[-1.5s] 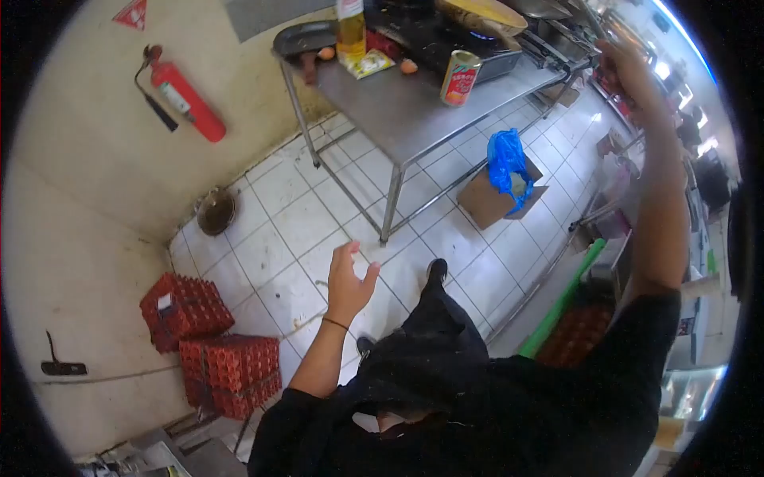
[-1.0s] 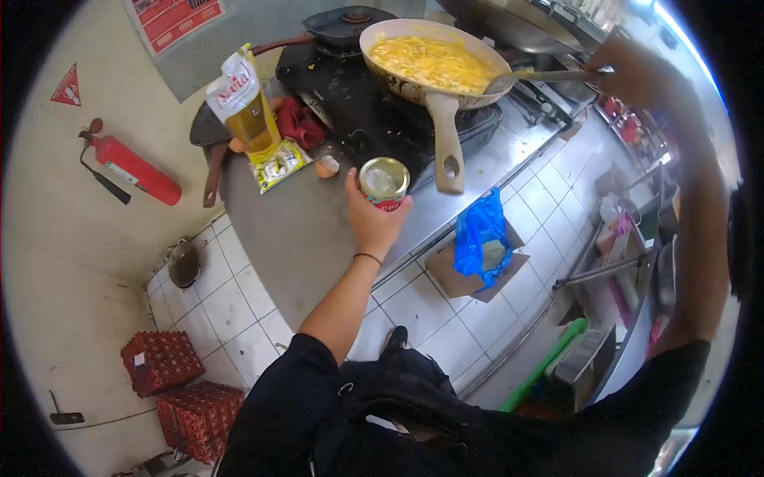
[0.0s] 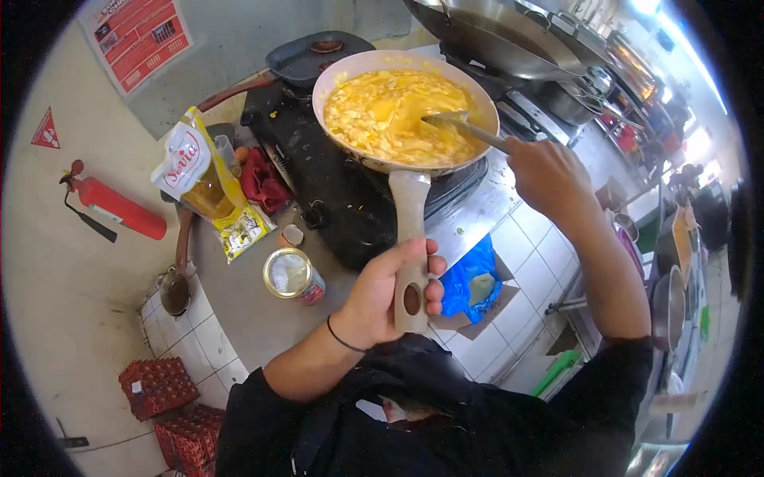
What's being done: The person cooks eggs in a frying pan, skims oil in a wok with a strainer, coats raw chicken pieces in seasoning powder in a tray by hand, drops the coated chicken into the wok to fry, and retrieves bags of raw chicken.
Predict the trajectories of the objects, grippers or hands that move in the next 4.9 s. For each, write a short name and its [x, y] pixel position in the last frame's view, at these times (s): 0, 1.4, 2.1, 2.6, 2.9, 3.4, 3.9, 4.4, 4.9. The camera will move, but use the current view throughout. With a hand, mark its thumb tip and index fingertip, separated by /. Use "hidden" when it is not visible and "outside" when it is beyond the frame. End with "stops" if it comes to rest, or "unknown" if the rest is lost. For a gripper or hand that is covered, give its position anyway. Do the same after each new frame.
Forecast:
grey slotted spatula: [469, 129] [433, 76] [471, 96] [449, 140] [424, 104] [449, 93] [446, 104] [419, 72] [426, 78]
left hand: [420, 245]/[437, 245] [435, 233]/[447, 236] [437, 234]/[446, 236] [449, 235]/[450, 246] [456, 236]/[456, 250] [484, 236]/[485, 251] [475, 237]/[477, 250] [464, 240]/[460, 244] [465, 238]/[464, 239]
right hand: [525, 164]/[519, 159] [489, 86]/[477, 73] [570, 70]/[575, 69] [518, 180]/[523, 188] [478, 126]/[482, 127] [459, 18]/[486, 20] [461, 104]/[468, 102] [459, 81]/[461, 77] [511, 79]/[504, 68]

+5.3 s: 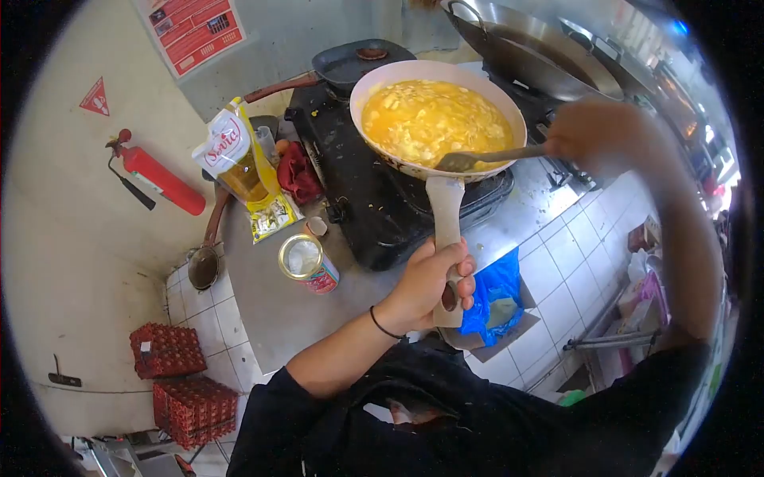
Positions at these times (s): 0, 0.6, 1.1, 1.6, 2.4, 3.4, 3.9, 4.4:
cream frying pan with eggs: [437, 122] [436, 118] [436, 121] [436, 122] [473, 124] stops
grey slotted spatula: [489, 156] [460, 103] [507, 142] [521, 157] [506, 197] [493, 186] stops
wire mesh strainer: hidden hidden hidden hidden hidden [651, 142] [651, 142] [635, 125]
left hand: [465, 244]/[466, 246] [430, 240]/[427, 249] [386, 235]/[400, 234] [358, 232]/[409, 240] [437, 346]/[438, 338] [626, 300]/[620, 281] [649, 227]/[641, 215] [681, 179]/[674, 162]
right hand: [571, 149]/[578, 150] [510, 120]/[517, 124] [550, 197]/[557, 190] [552, 249]/[555, 240] [531, 232]/[525, 232] [607, 334]/[609, 324] [662, 236]/[664, 231] [652, 137]/[650, 130]

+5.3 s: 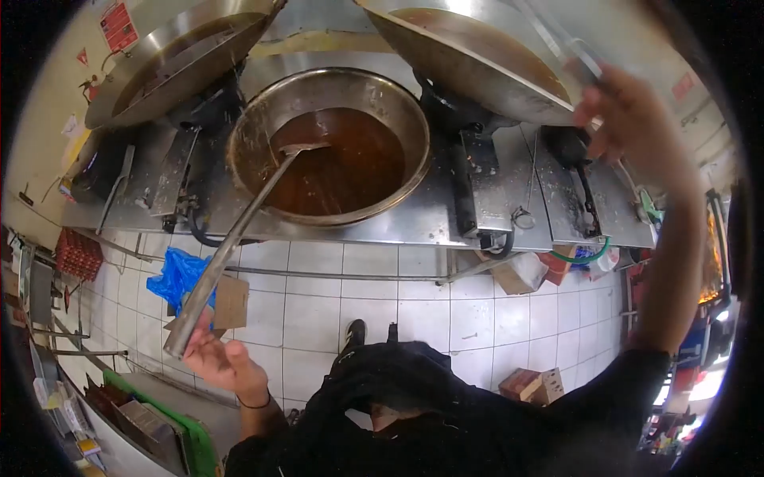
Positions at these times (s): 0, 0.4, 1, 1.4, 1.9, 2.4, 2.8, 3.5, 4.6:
wire mesh strainer: [543, 30] [563, 55] [563, 65] [509, 50] [500, 37] [349, 53] [354, 120] [515, 7] [479, 32]
long-handled metal wok spatula: [236, 236] [261, 225] [302, 236] stops
left hand: [232, 348]/[192, 328] [280, 317]/[245, 322] [504, 239]/[484, 245] [494, 242]/[487, 252] [481, 240]/[494, 250] [425, 299]/[429, 294] [373, 368]/[368, 361] [389, 358]/[374, 351] [380, 390]/[374, 387]
right hand: [593, 99]/[580, 71] [639, 105]/[632, 93] [619, 108]/[612, 105] [603, 107]/[590, 107] [614, 124]/[600, 126] [559, 135]/[538, 106] [527, 160]/[503, 138] [632, 95]/[617, 71] [563, 80]/[548, 74]

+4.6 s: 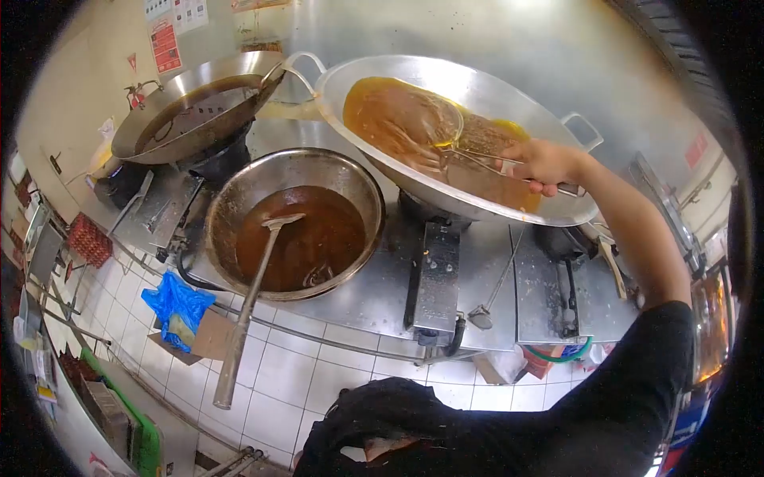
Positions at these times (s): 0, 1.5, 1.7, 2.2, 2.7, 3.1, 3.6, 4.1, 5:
wire mesh strainer: [427, 123] [337, 234] [349, 264] [541, 152] [558, 122] [534, 165] [431, 150] [409, 132] [308, 203]
left hand: [316, 449]/[312, 445] [298, 401]/[295, 402] [284, 421]/[281, 419] [291, 424]/[292, 424] [332, 417]/[329, 423] [333, 430]/[329, 432] [310, 434]/[310, 439] [285, 417]/[282, 417] [276, 443]/[273, 450]
right hand: [510, 173]/[500, 165] [429, 327]/[429, 307] [434, 348]/[425, 315] [589, 206]/[573, 168] [628, 185]/[617, 172] [618, 213]/[601, 201] [571, 227]/[551, 215] [526, 291]/[508, 254] [461, 306]/[438, 273]

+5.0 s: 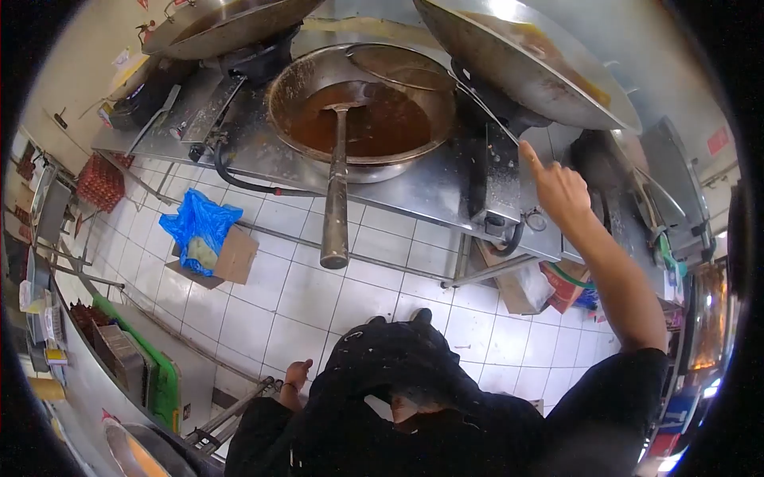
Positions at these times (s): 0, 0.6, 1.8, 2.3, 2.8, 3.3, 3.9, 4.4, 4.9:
wire mesh strainer: [402, 68] [546, 8] [531, 35] outside outside [390, 18] [586, 27] [580, 54] [522, 27]
left hand: [313, 363]/[308, 371] [329, 329]/[324, 334] [342, 364]/[347, 360] [312, 351]/[320, 352] [317, 336]/[314, 339] [333, 357]/[332, 362] [354, 345]/[351, 349] [362, 339]/[357, 345] [341, 364]/[334, 358]
right hand: [547, 178]/[527, 144] [649, 100]/[636, 77] [606, 93]/[591, 85] [620, 98]/[604, 86] [597, 99]/[573, 64] [585, 146]/[562, 113] [659, 94]/[653, 85] [628, 102]/[624, 103] [588, 75]/[579, 73]

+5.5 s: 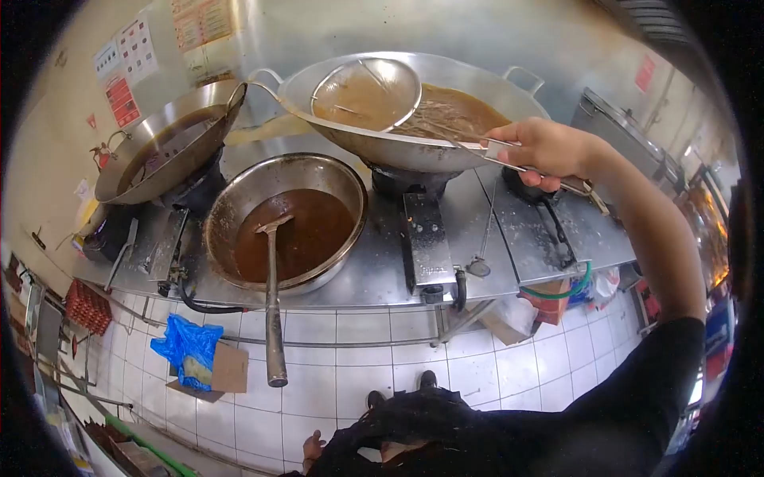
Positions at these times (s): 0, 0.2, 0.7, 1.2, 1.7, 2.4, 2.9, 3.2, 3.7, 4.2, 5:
wire mesh strainer: [366, 95] [380, 69] [499, 75] [462, 118] [393, 113] [244, 178] hidden hidden hidden hidden hidden
left hand: [318, 431]/[320, 436] [316, 424]/[317, 428] [326, 445]/[334, 448] [347, 437]/[349, 440] [343, 439]/[345, 440] [322, 446]/[328, 448] [419, 474]/[425, 466] outside outside unknown
right hand: [503, 156]/[486, 147] [536, 146]/[520, 133] [571, 114]/[568, 114] [549, 136]/[532, 135] [515, 154]/[495, 146] [415, 252]/[395, 230] [388, 384]/[359, 357] outside outside unknown

